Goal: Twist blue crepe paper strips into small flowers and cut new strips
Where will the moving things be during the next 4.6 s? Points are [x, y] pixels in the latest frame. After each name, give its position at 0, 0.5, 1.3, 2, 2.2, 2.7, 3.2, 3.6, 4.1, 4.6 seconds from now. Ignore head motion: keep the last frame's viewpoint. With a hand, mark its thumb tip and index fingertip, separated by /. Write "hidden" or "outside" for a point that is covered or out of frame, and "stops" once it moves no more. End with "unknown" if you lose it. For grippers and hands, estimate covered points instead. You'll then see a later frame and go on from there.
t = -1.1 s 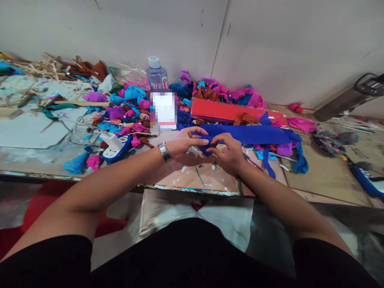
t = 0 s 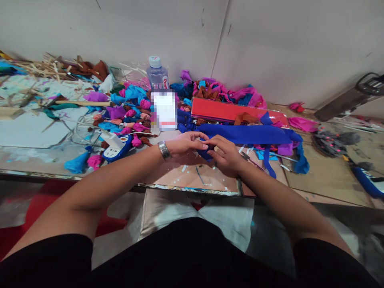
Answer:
small blue crepe paper strip: [206, 150] [208, 148] [206, 149] [211, 141] [211, 141] [211, 141] [212, 139] [211, 141] [212, 139] [215, 141]
left hand: [210, 148]/[209, 142] [212, 148]/[211, 139] [211, 147]/[209, 143] [209, 141]/[207, 137] [208, 142]/[207, 138] [206, 148]/[208, 138] [205, 148]/[207, 137] [207, 140]/[203, 145] [207, 137]/[203, 141] [204, 143]/[201, 146]
right hand: [208, 152]/[202, 143] [207, 150]/[207, 143] [206, 153]/[204, 142] [211, 146]/[214, 136] [211, 145]/[216, 136] [210, 145]/[215, 137] [214, 141]/[218, 134] [212, 145]/[216, 133] [214, 144]/[219, 132] [218, 141]/[219, 132]

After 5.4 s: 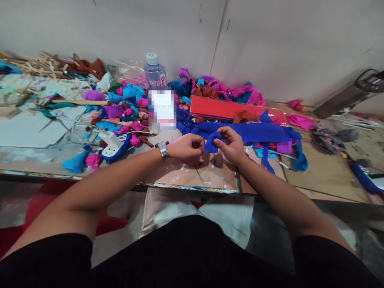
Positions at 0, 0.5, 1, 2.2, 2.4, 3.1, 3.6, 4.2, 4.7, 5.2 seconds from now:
small blue crepe paper strip: [212, 142] [210, 143] [208, 146] [208, 141] [206, 138] [204, 139] [205, 133] [207, 134] [208, 139] [210, 139]
left hand: [201, 152]/[201, 152] [209, 151]/[200, 151] [207, 145]/[210, 134] [208, 140]/[205, 134] [205, 135]/[199, 129] [201, 134]/[204, 130] [199, 134]/[199, 129] [200, 134]/[199, 128] [205, 144]/[209, 138] [207, 141]/[207, 138]
right hand: [213, 141]/[215, 136] [212, 143]/[214, 137] [206, 147]/[212, 141] [208, 143]/[215, 142] [210, 140]/[214, 138] [209, 148]/[206, 146] [211, 142]/[213, 136] [211, 141]/[215, 143] [208, 142]/[212, 141] [216, 137]/[212, 140]

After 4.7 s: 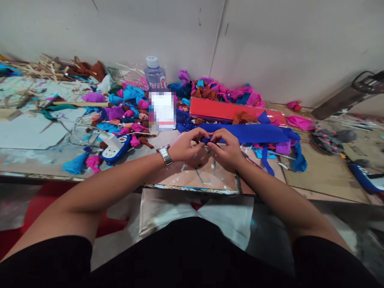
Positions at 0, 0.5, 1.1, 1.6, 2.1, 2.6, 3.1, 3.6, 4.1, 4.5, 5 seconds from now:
left hand: [205, 145]/[208, 139] [207, 142]/[207, 139] [201, 137]/[207, 130] [198, 138]/[207, 130] [201, 139]/[207, 131] [201, 137]/[206, 131] [203, 139]/[206, 134] [202, 138]/[205, 133] [206, 141]/[206, 137] [206, 140]/[206, 138] [207, 144]/[208, 142]
right hand: [208, 143]/[212, 142] [215, 138]/[211, 141] [217, 143]/[213, 138] [211, 144]/[212, 139] [215, 141]/[213, 141] [216, 142]/[213, 141] [217, 143]/[213, 140] [217, 141]/[212, 139] [209, 145]/[209, 142] [209, 144]/[212, 145] [205, 146]/[207, 144]

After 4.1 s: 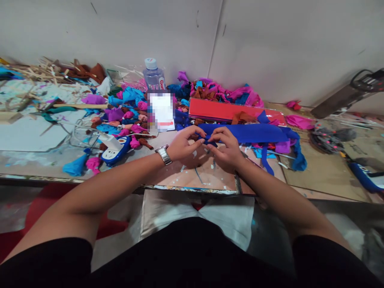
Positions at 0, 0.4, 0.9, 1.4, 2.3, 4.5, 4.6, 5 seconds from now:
left hand: [205, 141]/[205, 137] [205, 140]/[205, 138] [207, 145]/[207, 142] [207, 147]/[209, 145] [208, 145]/[203, 144] unknown
right hand: [208, 145]/[208, 142] [209, 144]/[211, 145] [204, 147]/[206, 144] [202, 154]/[205, 157] [204, 147]/[213, 154] [206, 144]/[209, 147] [206, 144]/[209, 147] [207, 144]/[207, 145]

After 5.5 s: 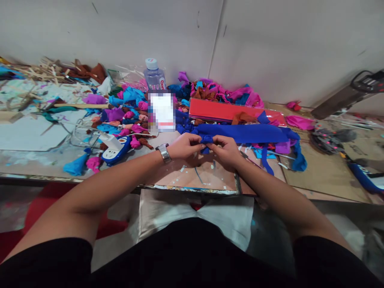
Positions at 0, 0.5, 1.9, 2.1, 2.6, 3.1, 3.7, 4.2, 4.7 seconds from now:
left hand: [207, 147]/[201, 151] [207, 147]/[200, 151] [208, 144]/[201, 146] [208, 145]/[201, 145] [207, 140]/[199, 144] [208, 146]/[201, 145] [208, 137]/[200, 146] [207, 140]/[200, 147] [208, 146]/[202, 149]
right hand: [206, 144]/[208, 147] [207, 143]/[208, 145] [205, 146]/[205, 145] [205, 146]/[205, 145] [210, 142]/[208, 137] [212, 141]/[209, 138] [209, 146]/[207, 141] stops

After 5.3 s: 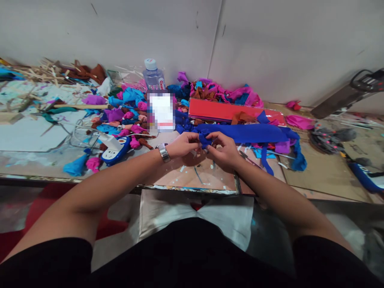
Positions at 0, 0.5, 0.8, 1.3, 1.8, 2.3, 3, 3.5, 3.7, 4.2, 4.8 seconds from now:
left hand: [203, 148]/[203, 147] [202, 147]/[204, 146] [202, 147]/[203, 146] [206, 143]/[202, 145] [207, 140]/[199, 146] [209, 146]/[201, 147] [205, 137]/[201, 149] [208, 141]/[201, 150] [209, 143]/[202, 149] [208, 147]/[201, 146] [208, 139]/[202, 144]

